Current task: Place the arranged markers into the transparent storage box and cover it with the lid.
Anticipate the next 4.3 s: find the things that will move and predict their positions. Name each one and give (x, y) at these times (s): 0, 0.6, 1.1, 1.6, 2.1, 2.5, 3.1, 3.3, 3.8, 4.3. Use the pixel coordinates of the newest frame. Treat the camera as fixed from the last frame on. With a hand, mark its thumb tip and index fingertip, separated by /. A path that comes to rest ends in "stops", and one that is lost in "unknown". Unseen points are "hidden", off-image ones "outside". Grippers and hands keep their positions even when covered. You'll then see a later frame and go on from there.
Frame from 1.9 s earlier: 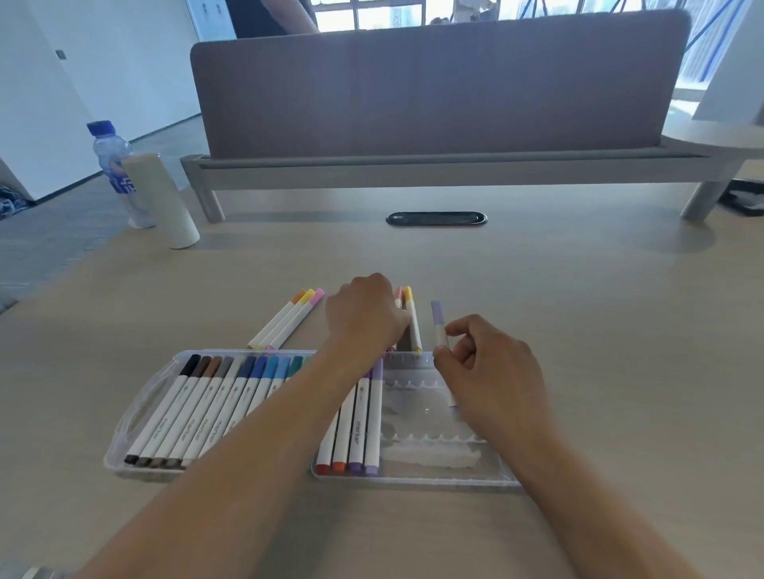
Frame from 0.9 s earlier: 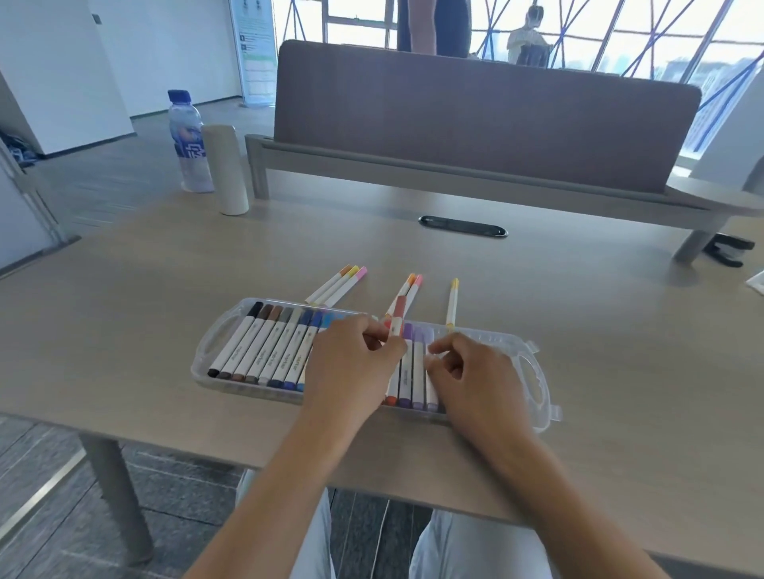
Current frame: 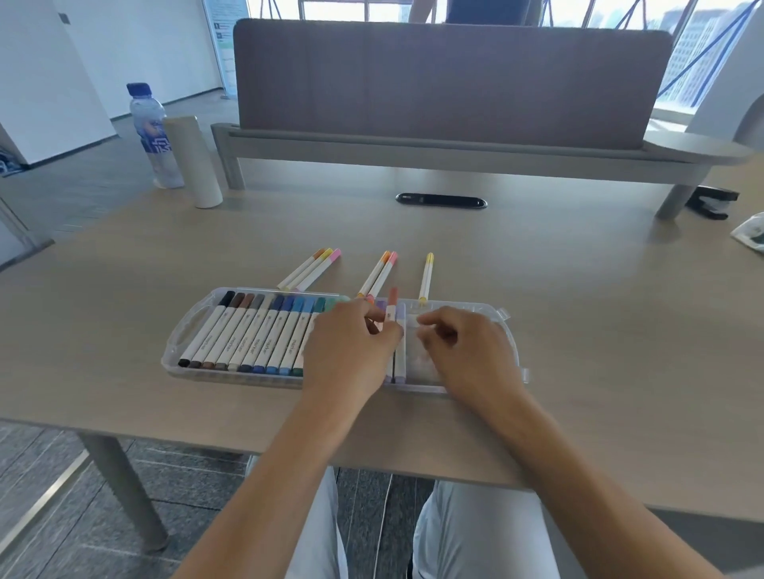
reddish-brown-capped marker: (390, 315) (415, 321) (413, 321) (409, 346) stops
magenta-pink-capped marker: (318, 271) (318, 271) (318, 271) (318, 271) (325, 260) (334, 262) (370, 265) (382, 309) (386, 323) (421, 322)
coral-pink-capped marker: (382, 276) (382, 276) (382, 276) (382, 276) (383, 283) (385, 269) (431, 306) (428, 332) (424, 344) hidden
left hand: (393, 317)/(391, 313) (414, 321)/(410, 313) (417, 333)/(414, 318) (372, 283)/(373, 292) (321, 267)/(315, 258) (323, 263)/(313, 272) (360, 279)/(365, 276) (385, 311)/(381, 300) (397, 326)/(385, 306) (432, 320)/(425, 309)
right hand: (424, 324)/(417, 321) (474, 335)/(472, 344) (473, 336)/(472, 344) (426, 304)/(424, 305) (379, 267)/(385, 259) (380, 269)/(394, 275) (429, 304)/(432, 293) (427, 331)/(432, 324) (428, 330)/(421, 327) (480, 334)/(474, 338)

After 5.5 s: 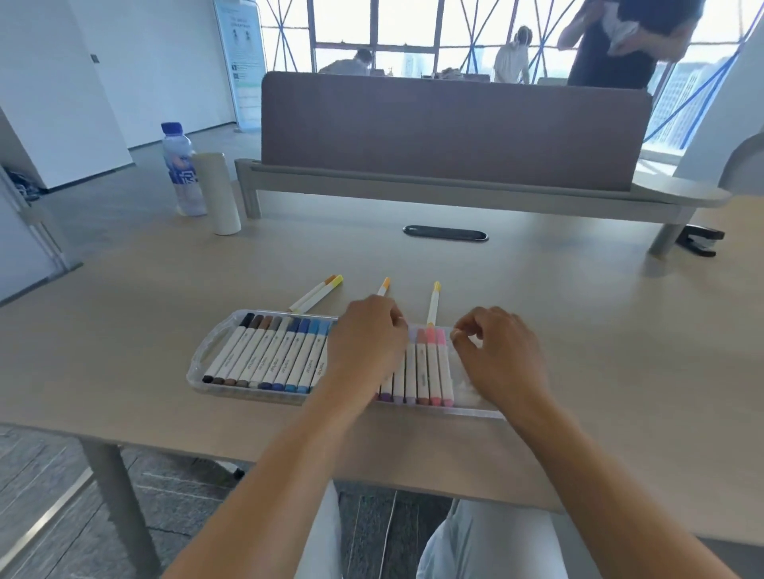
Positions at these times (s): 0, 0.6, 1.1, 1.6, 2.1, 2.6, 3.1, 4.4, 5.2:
ochre-capped marker: (312, 293) (314, 285) (311, 267) (375, 292) (454, 346) (455, 364) stops
orange-capped marker: (383, 289) (369, 302) (367, 288) (430, 293) (492, 342) (476, 352) (465, 357) (463, 365) (463, 365)
lemon-yellow-capped marker: (319, 295) (319, 295) (319, 295) (319, 295) (319, 295) (319, 295) (319, 295) (328, 283) (414, 290)
golden-yellow-capped marker: (433, 304) (433, 304) (433, 304) (433, 304) (433, 304) (433, 304) (433, 304) (431, 300) (486, 316)
left hand: (397, 312)/(400, 320) (302, 277)/(301, 272) (309, 276)/(305, 276) (377, 294)/(373, 286) (463, 349)/(453, 339) (458, 354)/(451, 347) (429, 357)/(424, 342) (335, 289)/(326, 276) (412, 300)/(409, 294)
right hand: (459, 330)/(457, 331) (362, 292)/(369, 284) (365, 295)/(376, 280) (432, 304)/(438, 290) (490, 365)/(497, 348) (479, 363)/(485, 354) (469, 357)/(468, 351) (424, 302)/(432, 285) (486, 329)/(495, 317)

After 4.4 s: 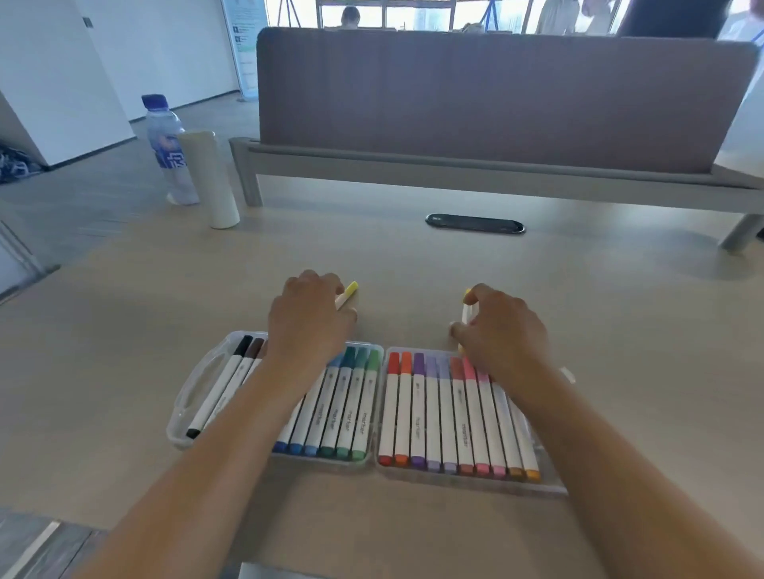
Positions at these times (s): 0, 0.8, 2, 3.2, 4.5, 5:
transparent marker storage box: (377, 408) (377, 408) (377, 408) (377, 408) (566, 439) (602, 444)
lemon-yellow-capped marker: (343, 298) (453, 321) (549, 398) (568, 426) hidden hidden
golden-yellow-capped marker: (466, 316) (548, 356) (566, 415) (566, 415) hidden hidden
left hand: (350, 305)/(339, 288) (453, 337)/(448, 326) (563, 403)/(552, 379) (584, 434)/(566, 410) (665, 544)/(591, 428) (484, 521)/(439, 434)
right hand: (458, 322)/(468, 298) (548, 373)/(560, 356) (619, 433)/(608, 416) (617, 432)/(609, 419) outside (745, 446)/outside

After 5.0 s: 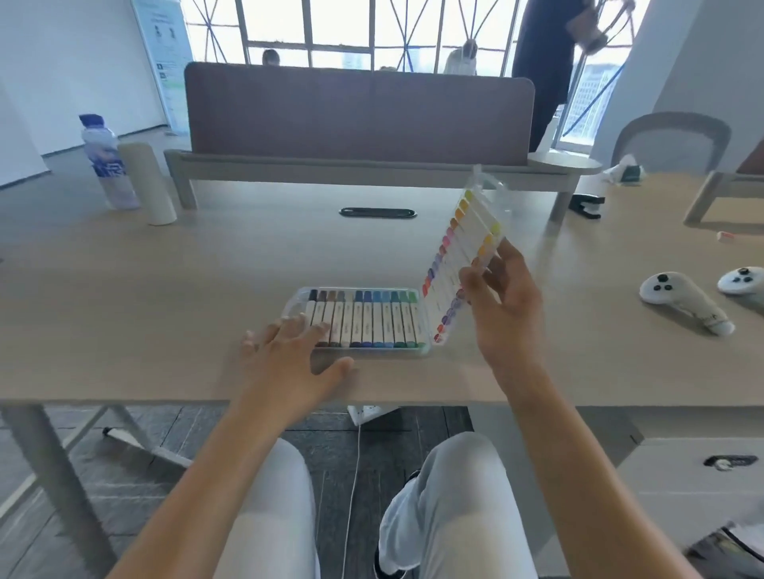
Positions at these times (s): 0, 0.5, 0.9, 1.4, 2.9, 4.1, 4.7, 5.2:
transparent marker storage box: (425, 304) (349, 317) (348, 322) (361, 361) (406, 248) (296, 265) outside outside
left hand: (353, 353)/(330, 320) (267, 362)/(242, 326) (251, 354)/(240, 333) (273, 377)/(295, 321) (372, 210)/(378, 182) (266, 251)/(265, 195) outside unknown
right hand: (471, 271)/(486, 235) (330, 342)/(332, 313) (290, 366)/(311, 316) (380, 393)/(379, 355) (450, 207)/(451, 183) (312, 262)/(315, 204) outside outside

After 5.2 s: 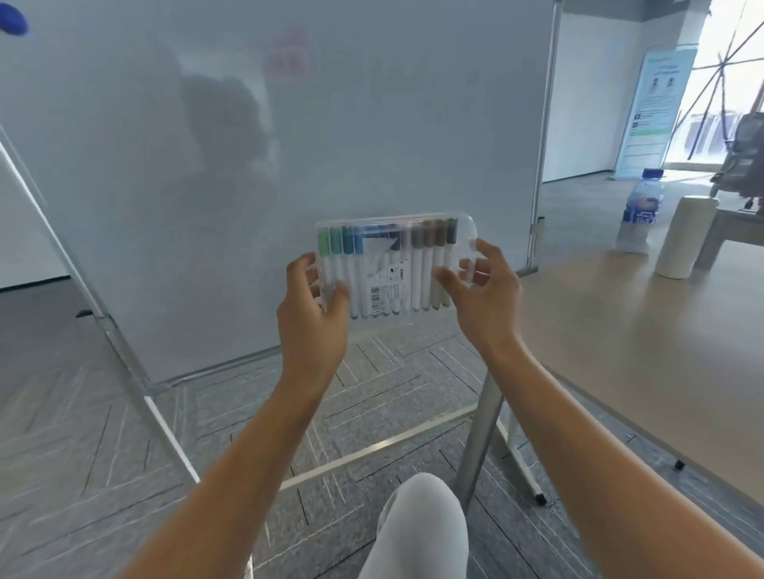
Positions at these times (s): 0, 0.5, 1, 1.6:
transparent marker storage box: (394, 266) (354, 287) (351, 304) (349, 306)
left hand: (340, 276)/(314, 254) (319, 305)/(288, 279) (333, 326)/(298, 300) (332, 343)/(297, 313)
right hand: (437, 265)/(472, 239) (388, 282)/(412, 267) (381, 299)/(401, 282) (374, 321)/(403, 287)

